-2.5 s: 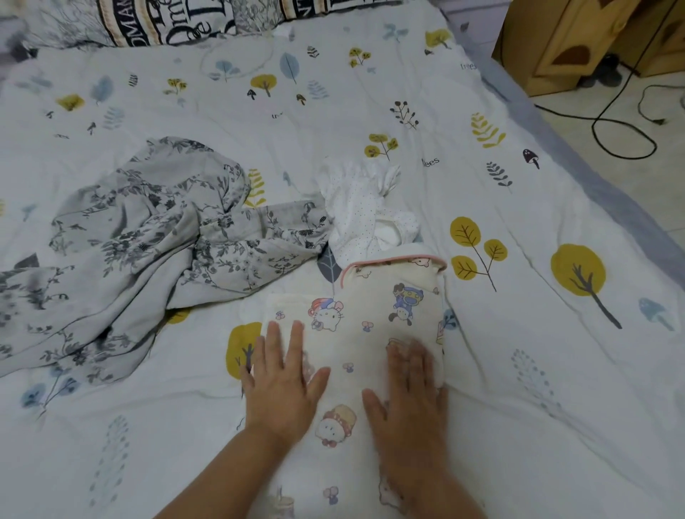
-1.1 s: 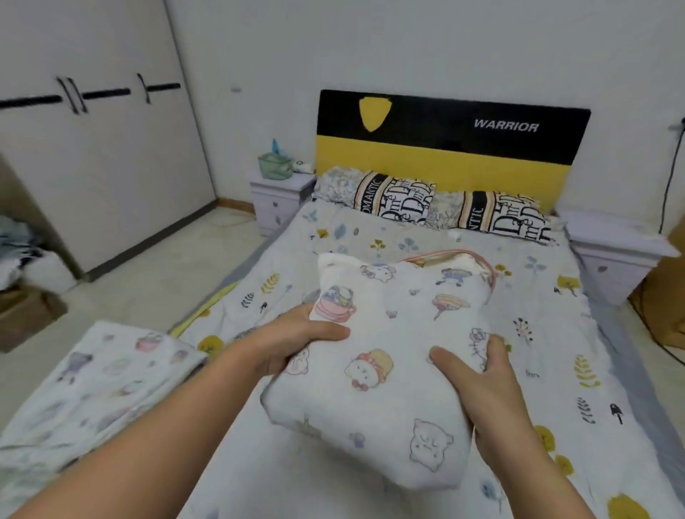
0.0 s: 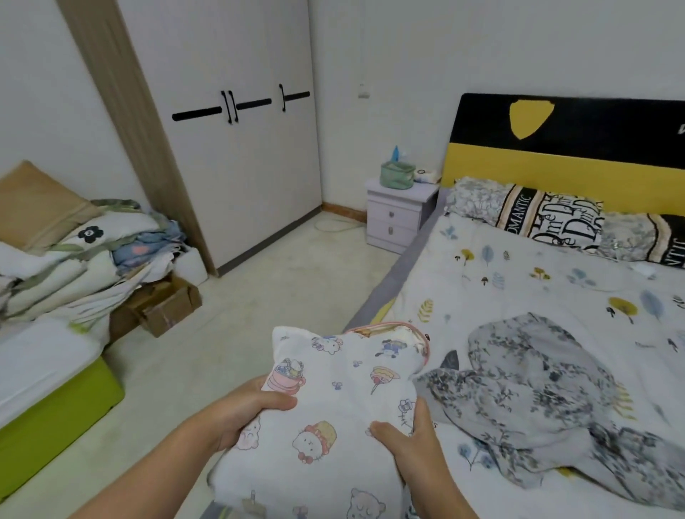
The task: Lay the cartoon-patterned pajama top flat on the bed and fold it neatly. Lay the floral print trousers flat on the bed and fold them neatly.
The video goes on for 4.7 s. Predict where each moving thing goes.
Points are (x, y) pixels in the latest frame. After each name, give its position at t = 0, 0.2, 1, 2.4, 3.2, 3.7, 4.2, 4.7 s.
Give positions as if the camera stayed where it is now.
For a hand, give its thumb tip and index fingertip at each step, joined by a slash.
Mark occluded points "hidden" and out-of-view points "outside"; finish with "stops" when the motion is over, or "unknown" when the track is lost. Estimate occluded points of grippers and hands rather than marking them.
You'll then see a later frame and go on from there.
cartoon-patterned pajama top: (326, 423) (328, 450) (341, 455) (325, 381) stops
gray floral print trousers: (541, 401) (541, 401) (541, 401) (541, 401) (541, 401) (541, 408) (571, 396) outside
left hand: (297, 409)/(309, 390) (302, 427)/(304, 411) (329, 422)/(332, 395) (595, 486)/(585, 484) (581, 454)/(564, 422) (546, 438)/(548, 400) unknown
right hand: (371, 424)/(390, 387) (362, 441)/(384, 417) (330, 442)/(339, 442) outside outside/(678, 454) (629, 486)/(617, 456) outside outside

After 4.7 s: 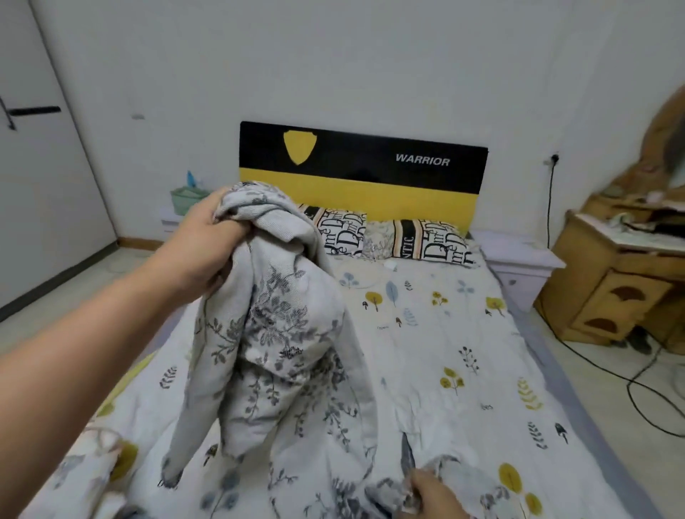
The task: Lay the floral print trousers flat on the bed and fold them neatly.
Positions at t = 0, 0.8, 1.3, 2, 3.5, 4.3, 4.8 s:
gray floral print trousers: (284, 353) (347, 468) (370, 444) (379, 452) (387, 518) outside outside
left hand: (261, 219)/(275, 195) outside (320, 311)/(350, 333) (348, 396)/(369, 279) (267, 331)/(235, 346) (293, 308)/(339, 275) (571, 472)/(545, 395)
right hand: (389, 509)/(399, 499) (381, 399)/(379, 381) (370, 464)/(364, 460) (500, 340)/(420, 256) (658, 394)/(660, 392) (628, 516)/(544, 407) (556, 361)/(580, 335)

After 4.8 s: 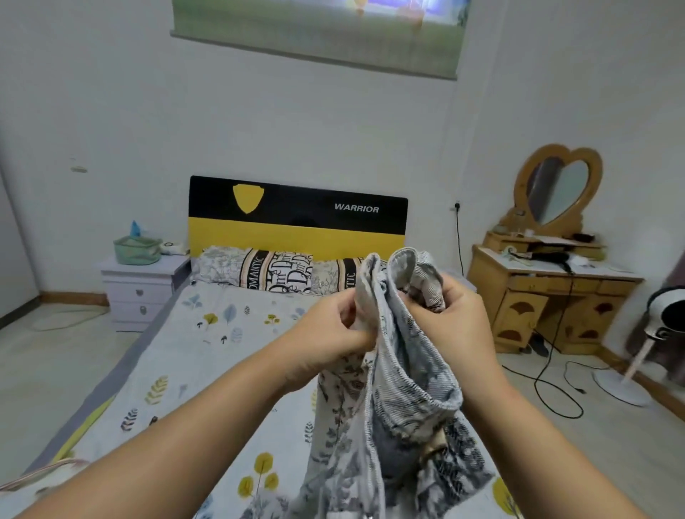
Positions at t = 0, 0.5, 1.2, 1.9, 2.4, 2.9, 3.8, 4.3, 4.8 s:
gray floral print trousers: (391, 417) (376, 402) (388, 299) (396, 312) hidden hidden (506, 473) (540, 499) (486, 506)
left hand: (397, 332)/(392, 313) (269, 231)/(267, 228) outside (280, 55)/(271, 51) unknown
right hand: (386, 292)/(390, 282) (525, 280)/(526, 278) (651, 115)/(638, 50) (652, 134)/outside unknown

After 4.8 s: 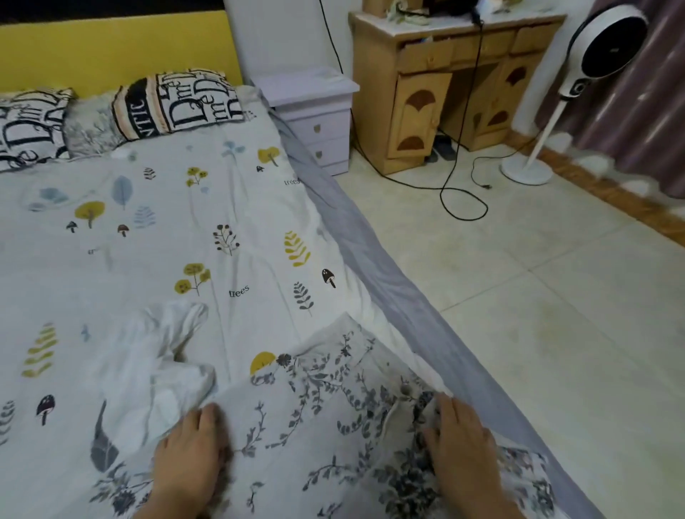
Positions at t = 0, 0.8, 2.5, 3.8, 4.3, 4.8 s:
gray floral print trousers: (316, 444) (284, 443) outside outside outside outside
left hand: (218, 425)/(219, 395) (216, 488)/(204, 439) outside outside outside outside
right hand: (420, 411)/(441, 381) (284, 448)/(305, 395) outside outside outside outside

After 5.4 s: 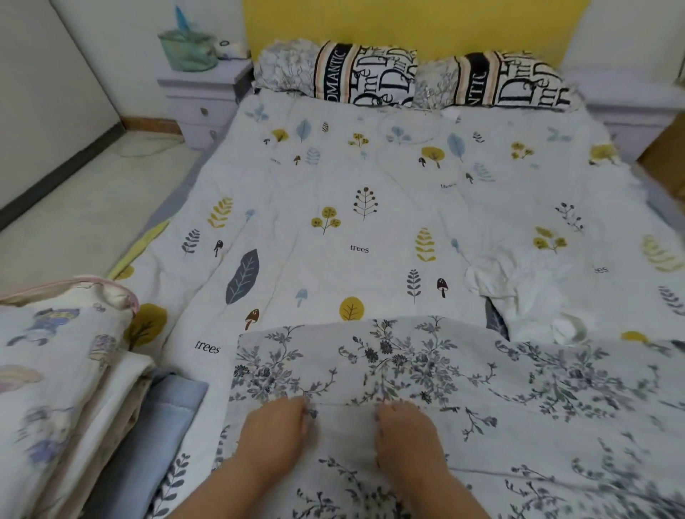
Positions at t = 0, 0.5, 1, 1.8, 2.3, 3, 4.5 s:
gray floral print trousers: (482, 428) (482, 428) (482, 428) (567, 504) outside (529, 516) (488, 502)
left hand: (306, 400)/(305, 413) (407, 415)/(400, 425) outside outside outside outside (395, 488)/(393, 493)
right hand: (388, 415)/(376, 407) (482, 490)/(484, 516) outside outside outside outside (556, 492)/(545, 481)

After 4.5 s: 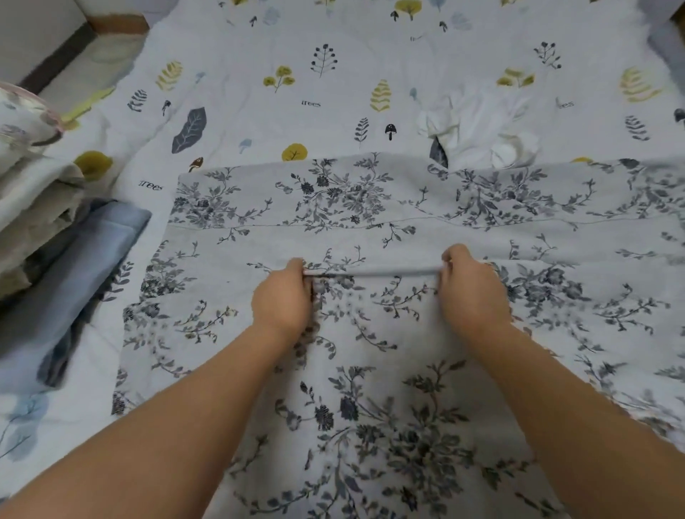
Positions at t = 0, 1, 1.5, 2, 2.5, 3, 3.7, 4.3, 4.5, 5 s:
gray floral print trousers: (417, 321) (410, 301) (410, 301) (433, 304) (416, 297) (451, 357) (438, 312) (442, 317) (453, 313) (456, 316)
left hand: (303, 270)/(303, 275) (470, 376)/(464, 364) (622, 445)/(616, 405) outside outside outside outside (579, 227)/(564, 224) (572, 203)/(577, 209) (606, 219)/(588, 223)
right hand: (446, 264)/(442, 261) (570, 486)/(564, 438) outside outside outside outside outside outside outside outside

